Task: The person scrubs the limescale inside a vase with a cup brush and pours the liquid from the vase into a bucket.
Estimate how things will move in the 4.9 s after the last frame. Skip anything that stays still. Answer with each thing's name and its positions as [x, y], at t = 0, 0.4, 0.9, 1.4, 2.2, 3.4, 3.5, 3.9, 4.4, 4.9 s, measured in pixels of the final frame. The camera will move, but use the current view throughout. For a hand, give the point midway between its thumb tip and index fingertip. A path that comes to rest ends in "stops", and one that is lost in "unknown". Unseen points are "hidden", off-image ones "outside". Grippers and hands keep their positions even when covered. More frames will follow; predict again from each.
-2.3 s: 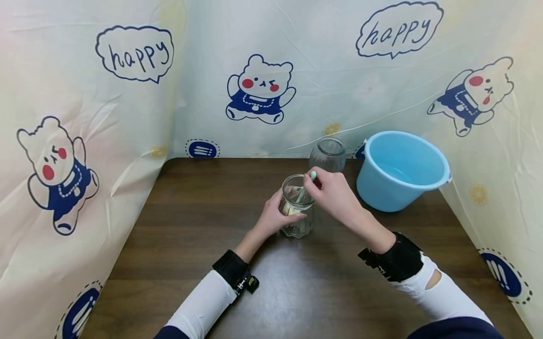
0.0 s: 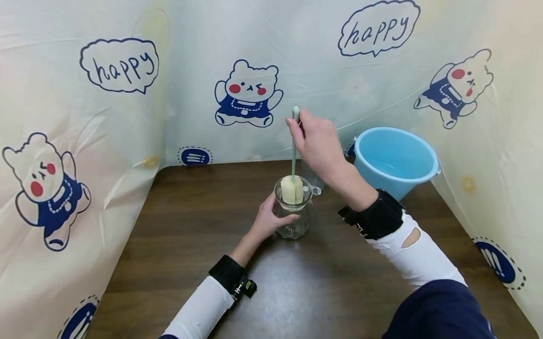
sponge cup brush with green handle: [294, 166] [297, 175] [301, 177] [300, 178] [293, 184] [296, 188] [295, 191] [296, 190] [296, 200] [298, 198]
right hand: [284, 128] [296, 139] [306, 143] [306, 148] [290, 161] [294, 165] [291, 169] [293, 169] [291, 177] [295, 172]

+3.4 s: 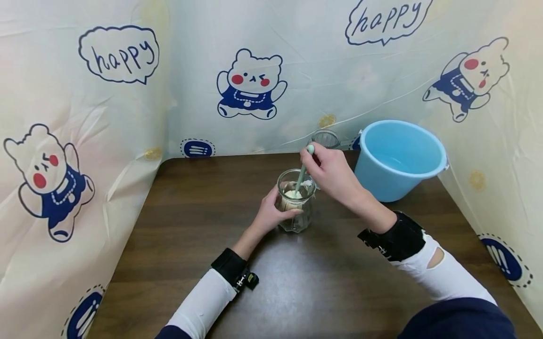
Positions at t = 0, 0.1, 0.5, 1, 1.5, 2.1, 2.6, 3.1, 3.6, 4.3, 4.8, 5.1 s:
sponge cup brush with green handle: [300, 184] [298, 187] [299, 185] [299, 195] [301, 193] [301, 192] [301, 187] [299, 184] [299, 183] [297, 184] [295, 190] [300, 185]
right hand: [298, 160] [294, 164] [297, 164] [294, 172] [299, 167] [296, 167] [297, 164] [296, 161] [296, 159] [295, 158] [294, 166] [304, 159]

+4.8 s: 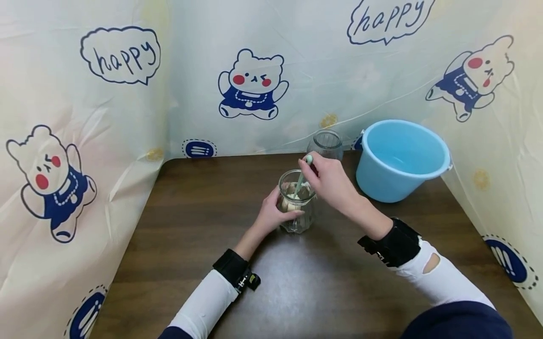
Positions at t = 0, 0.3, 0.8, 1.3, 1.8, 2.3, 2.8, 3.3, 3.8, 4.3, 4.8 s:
sponge cup brush with green handle: [297, 190] [301, 185] [299, 189] [298, 195] [302, 200] [296, 199] [303, 193] [301, 193] [302, 189] [305, 182] [306, 182]
right hand: [296, 166] [306, 160] [300, 166] [297, 176] [296, 177] [288, 178] [306, 168] [306, 167] [307, 162] [309, 154] [307, 152]

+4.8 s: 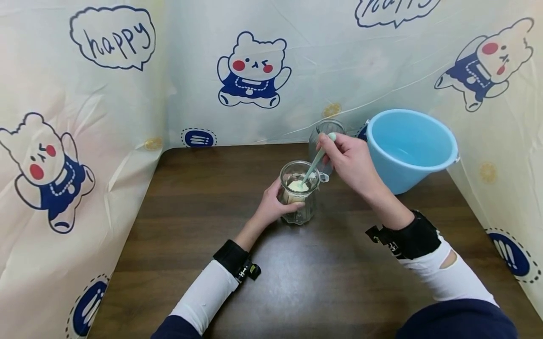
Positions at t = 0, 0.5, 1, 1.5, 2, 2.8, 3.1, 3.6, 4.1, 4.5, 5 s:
sponge cup brush with green handle: [308, 175] [306, 176] [302, 178] [298, 183] [297, 189] [297, 177] [296, 180] [314, 165] [381, 190] [394, 238] [390, 248]
right hand: [310, 144] [303, 148] [290, 152] [275, 161] [277, 171] [281, 157] [283, 158] [323, 127] [398, 139] [376, 193] [362, 209]

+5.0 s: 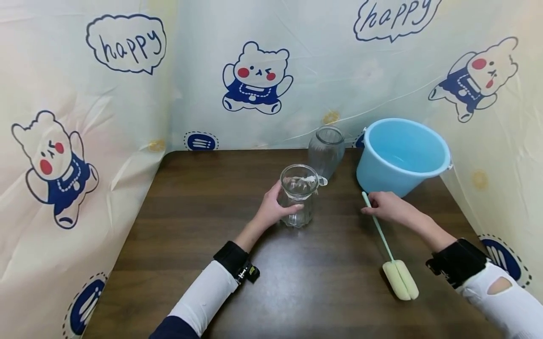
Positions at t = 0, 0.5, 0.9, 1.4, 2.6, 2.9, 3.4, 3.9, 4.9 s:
clear glass vase with ribbon: [298, 196] [299, 197] [298, 196] [298, 196] [298, 196] [298, 196] [297, 198] [297, 198] [322, 198]
left hand: [290, 192] [290, 192] [290, 192] [290, 191] [289, 192] [287, 194] [263, 190] [244, 194] [245, 200]
right hand: [359, 212] [355, 221] [356, 223] [358, 223] [338, 208] [319, 200] [301, 191] [291, 188] [313, 186]

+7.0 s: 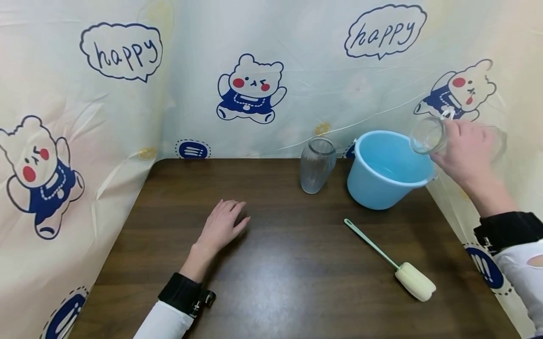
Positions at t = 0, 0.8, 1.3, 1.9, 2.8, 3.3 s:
clear glass vase with ribbon: [458, 141] [452, 141] [462, 151] [473, 172] [368, 200] [306, 195]
right hand: [433, 136] [416, 147] [430, 146] [461, 154] [360, 192] [297, 186]

